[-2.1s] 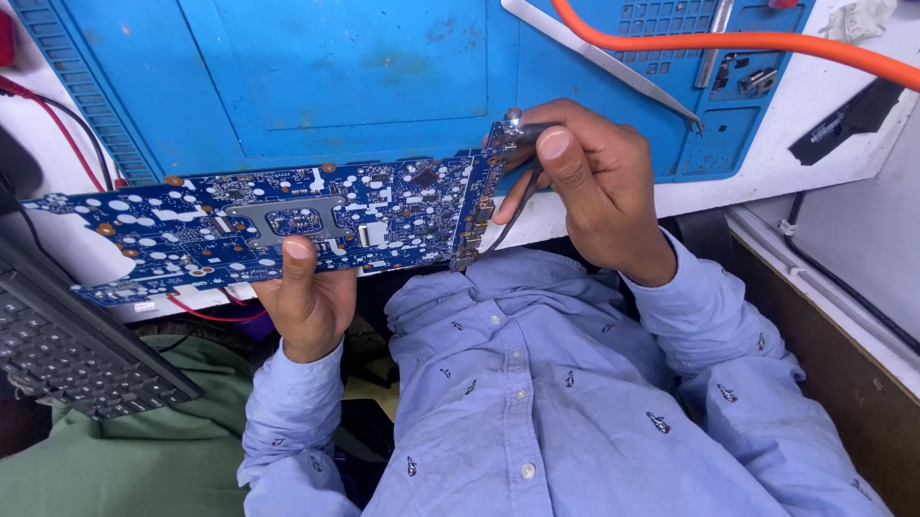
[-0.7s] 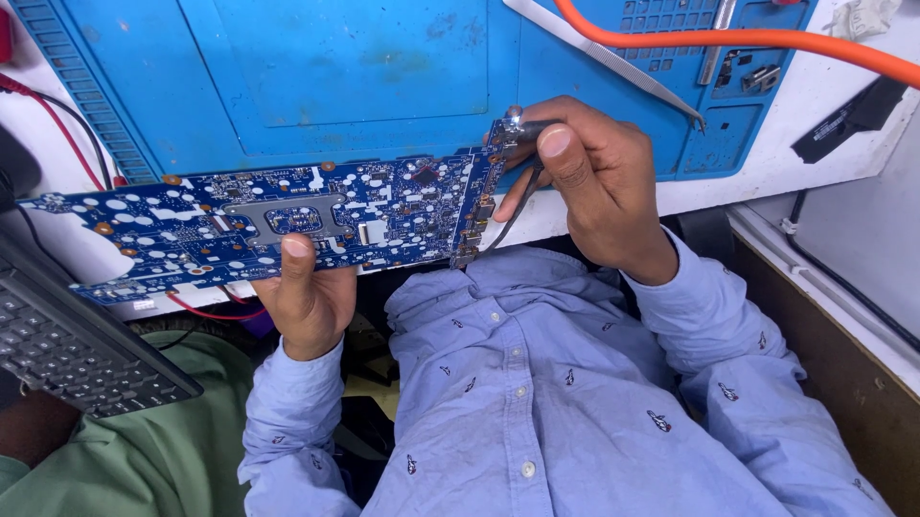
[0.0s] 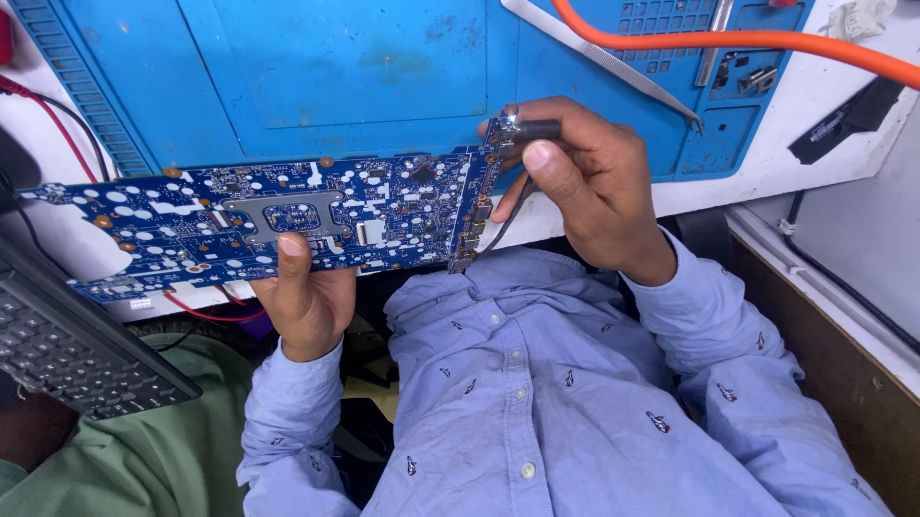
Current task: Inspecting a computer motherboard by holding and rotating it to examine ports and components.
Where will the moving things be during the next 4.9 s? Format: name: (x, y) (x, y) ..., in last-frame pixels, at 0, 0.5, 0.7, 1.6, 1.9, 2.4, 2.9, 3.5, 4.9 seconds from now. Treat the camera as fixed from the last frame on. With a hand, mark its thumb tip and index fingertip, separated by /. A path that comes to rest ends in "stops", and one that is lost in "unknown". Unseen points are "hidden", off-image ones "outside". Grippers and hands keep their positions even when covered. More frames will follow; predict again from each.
blue laptop motherboard: (285, 218) (286, 219) (287, 218) (299, 250) (298, 250) (297, 247) (298, 247) (296, 244) (286, 226)
black power plug with cable: (538, 131) (537, 132) (538, 132) (542, 164) (542, 164) (542, 162) (543, 165) (541, 159) (533, 149)
left hand: (294, 239)/(237, 187) (295, 239)/(248, 186) (295, 239)/(242, 188) (289, 255)/(215, 193) (290, 256)/(223, 195) (291, 253)/(210, 200) (294, 253)/(217, 200) (290, 250)/(233, 199) (301, 230)/(252, 183)
right hand: (531, 148)/(502, 123) (530, 149)/(499, 122) (531, 152)/(499, 122) (539, 200)/(497, 145) (542, 201)/(501, 159) (538, 195)/(503, 152) (539, 197)/(499, 162) (536, 190)/(499, 149) (540, 171)/(506, 156)

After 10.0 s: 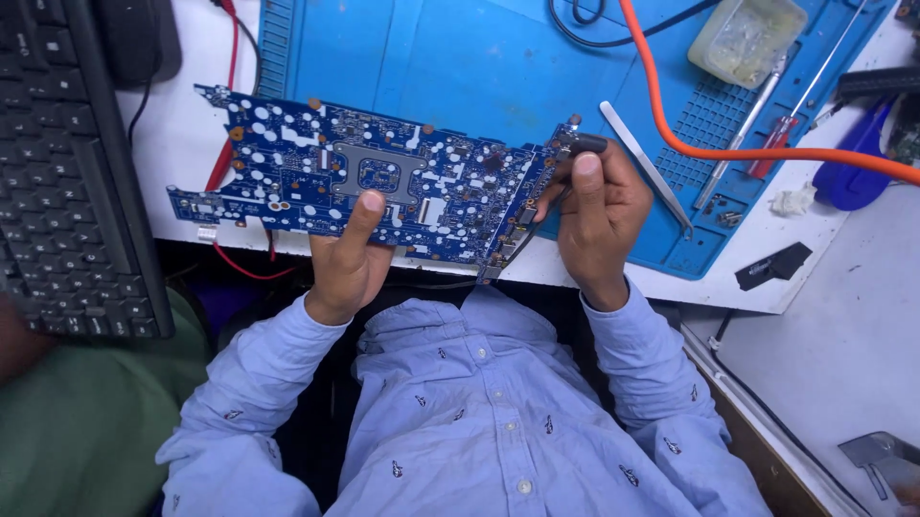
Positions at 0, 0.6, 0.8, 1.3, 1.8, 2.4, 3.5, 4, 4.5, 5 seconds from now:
blue laptop motherboard: (371, 178) (364, 179) (365, 177) (363, 174) (363, 176) (389, 182) (370, 171) (363, 179) stops

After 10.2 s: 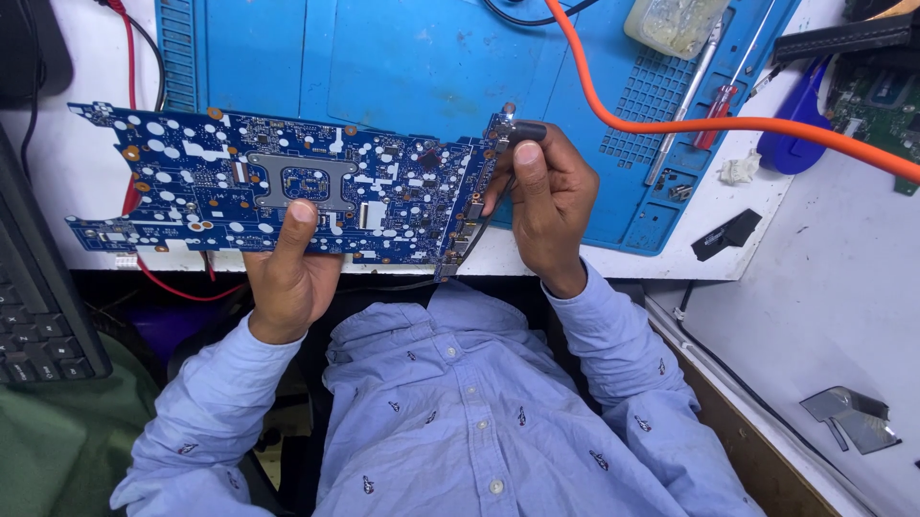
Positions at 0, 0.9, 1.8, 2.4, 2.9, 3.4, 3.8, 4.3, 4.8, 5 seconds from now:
black power plug with cable: (528, 131) (528, 130) (529, 131) (530, 129) (529, 131) (529, 130) (529, 129) (530, 129) (542, 156) (551, 179)
right hand: (530, 149)/(500, 136) (530, 146)/(498, 135) (529, 148)/(500, 135) (531, 147)/(501, 134) (530, 147)/(500, 134) (532, 147)/(499, 136) (529, 146)/(499, 133) (531, 145)/(499, 133) (551, 169)/(505, 161) (562, 194)/(519, 174)

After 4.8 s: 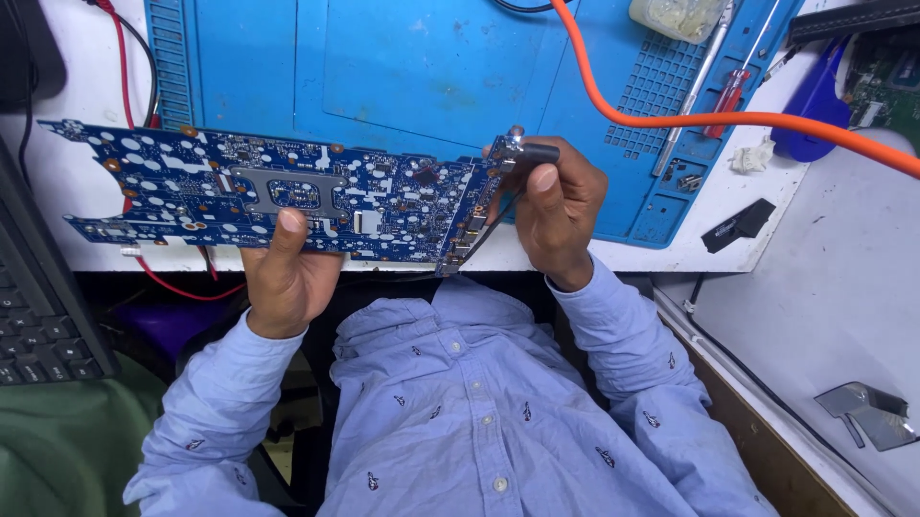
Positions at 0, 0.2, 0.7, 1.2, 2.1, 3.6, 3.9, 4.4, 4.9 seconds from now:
black power plug with cable: (538, 154) (548, 178) (553, 192) stops
left hand: (300, 213)/(267, 151) (301, 222)/(281, 160) (304, 231)/(291, 169) (306, 227)/(288, 169) (307, 226)/(291, 167) (309, 222)/(292, 164) (306, 226)/(290, 173) (304, 225)/(290, 170) (304, 223)/(289, 163)
right hand: (546, 168)/(500, 159) (559, 193)/(515, 172) (569, 205)/(505, 183) stops

